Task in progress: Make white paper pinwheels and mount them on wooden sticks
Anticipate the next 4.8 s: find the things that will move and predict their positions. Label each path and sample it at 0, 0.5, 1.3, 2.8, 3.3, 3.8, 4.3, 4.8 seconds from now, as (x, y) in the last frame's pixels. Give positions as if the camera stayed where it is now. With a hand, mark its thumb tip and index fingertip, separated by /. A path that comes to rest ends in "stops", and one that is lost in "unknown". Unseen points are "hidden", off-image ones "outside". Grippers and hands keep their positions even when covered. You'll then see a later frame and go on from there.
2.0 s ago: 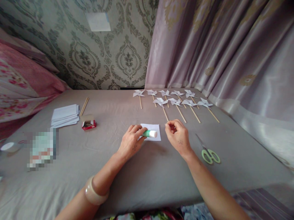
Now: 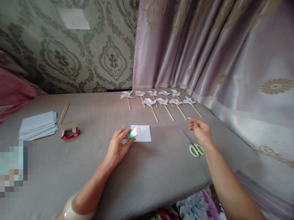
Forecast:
green and white glue stick: (132, 134) (133, 134) (135, 134) (142, 127) stops
tiny white scrap: (189, 118) (208, 124) (207, 127) stops
left hand: (134, 138)/(134, 131) (135, 138)/(134, 131) (137, 139)/(136, 133) (142, 149)/(140, 142) (141, 150)/(143, 140) stops
right hand: (193, 122)/(188, 120) (214, 131)/(209, 126) (163, 137)/(161, 136) (138, 126)/(141, 123) (138, 129)/(141, 126) stops

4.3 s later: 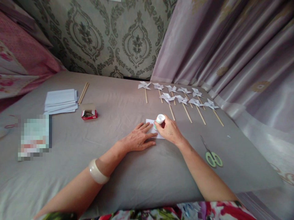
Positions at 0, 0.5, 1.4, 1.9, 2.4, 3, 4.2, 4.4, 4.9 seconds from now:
green and white glue stick: (158, 122) (159, 121) (160, 124) (158, 121) (158, 124) (158, 124) (185, 109) (178, 115) (144, 142)
right hand: (155, 122)/(156, 120) (156, 122)/(157, 120) (155, 123)/(157, 121) (155, 124)/(156, 121) (155, 124)/(156, 122) (155, 124)/(155, 122) (186, 107)/(182, 106) (182, 115)/(181, 116) (148, 140)/(144, 144)

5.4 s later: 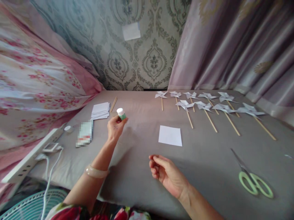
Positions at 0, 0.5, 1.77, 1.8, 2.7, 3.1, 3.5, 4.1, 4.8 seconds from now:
white paper square: (170, 136) (170, 136) (161, 132) (160, 131) (162, 130) (162, 130) (163, 133) stops
left hand: (126, 118)/(125, 119) (126, 119)/(124, 121) (147, 133)/(148, 134) (148, 133)/(150, 134) (154, 138)/(159, 138) (159, 140)/(161, 140) (160, 144)/(160, 145) (161, 150)/(159, 149) (161, 145)/(161, 143)
right hand: (153, 157)/(150, 158) (161, 153)/(160, 152) (168, 134)/(169, 138) (167, 135)/(168, 138) (162, 140)/(161, 141) (164, 139)/(162, 141) (163, 145)/(163, 145) (164, 142)/(163, 145) (165, 138)/(164, 135)

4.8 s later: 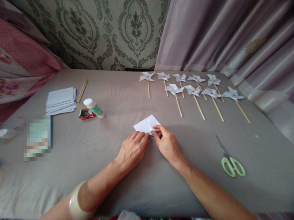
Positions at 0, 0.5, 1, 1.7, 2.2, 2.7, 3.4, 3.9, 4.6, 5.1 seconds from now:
right hand: (153, 132)/(152, 128) (153, 132)/(153, 126) (153, 132)/(153, 125) (152, 133)/(153, 125) (151, 133)/(149, 132) (152, 133)/(148, 131) (152, 132)/(148, 130) (152, 132)/(148, 132) (153, 134)/(149, 135) (157, 129)/(151, 126)

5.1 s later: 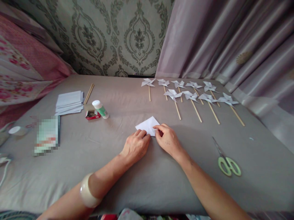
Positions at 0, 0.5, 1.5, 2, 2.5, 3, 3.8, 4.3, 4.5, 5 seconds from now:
left hand: (148, 139)/(148, 140) (151, 142)/(148, 139) (138, 129)/(143, 127) (148, 138)/(147, 137) (147, 138)/(148, 136) (147, 140)/(147, 140) (148, 139)/(148, 137) (148, 139)/(148, 137) (147, 139)/(148, 136) (146, 139)/(151, 135)
right hand: (157, 130)/(152, 127) (163, 126)/(159, 123) (159, 136)/(156, 132) (159, 135)/(156, 132) (155, 137)/(151, 133) (153, 140)/(152, 142) (154, 134)/(151, 135) stops

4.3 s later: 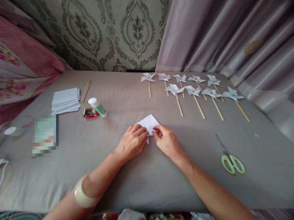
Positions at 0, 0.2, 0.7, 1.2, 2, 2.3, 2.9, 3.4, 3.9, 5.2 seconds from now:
left hand: (148, 137)/(149, 135) (148, 137)/(149, 135) (146, 138)/(151, 133) (146, 138)/(151, 134) (146, 138)/(150, 134) (146, 138)/(150, 134) (148, 139)/(148, 139) (150, 141)/(149, 138) (149, 141)/(145, 144) (143, 132)/(142, 134)
right hand: (154, 132)/(152, 129) (155, 131)/(152, 129) (154, 131)/(152, 131) (154, 132)/(150, 132) (153, 132)/(149, 131) (152, 132)/(149, 131) (153, 136)/(149, 136) (159, 130)/(153, 126) (154, 135)/(149, 132) (167, 124)/(163, 120)

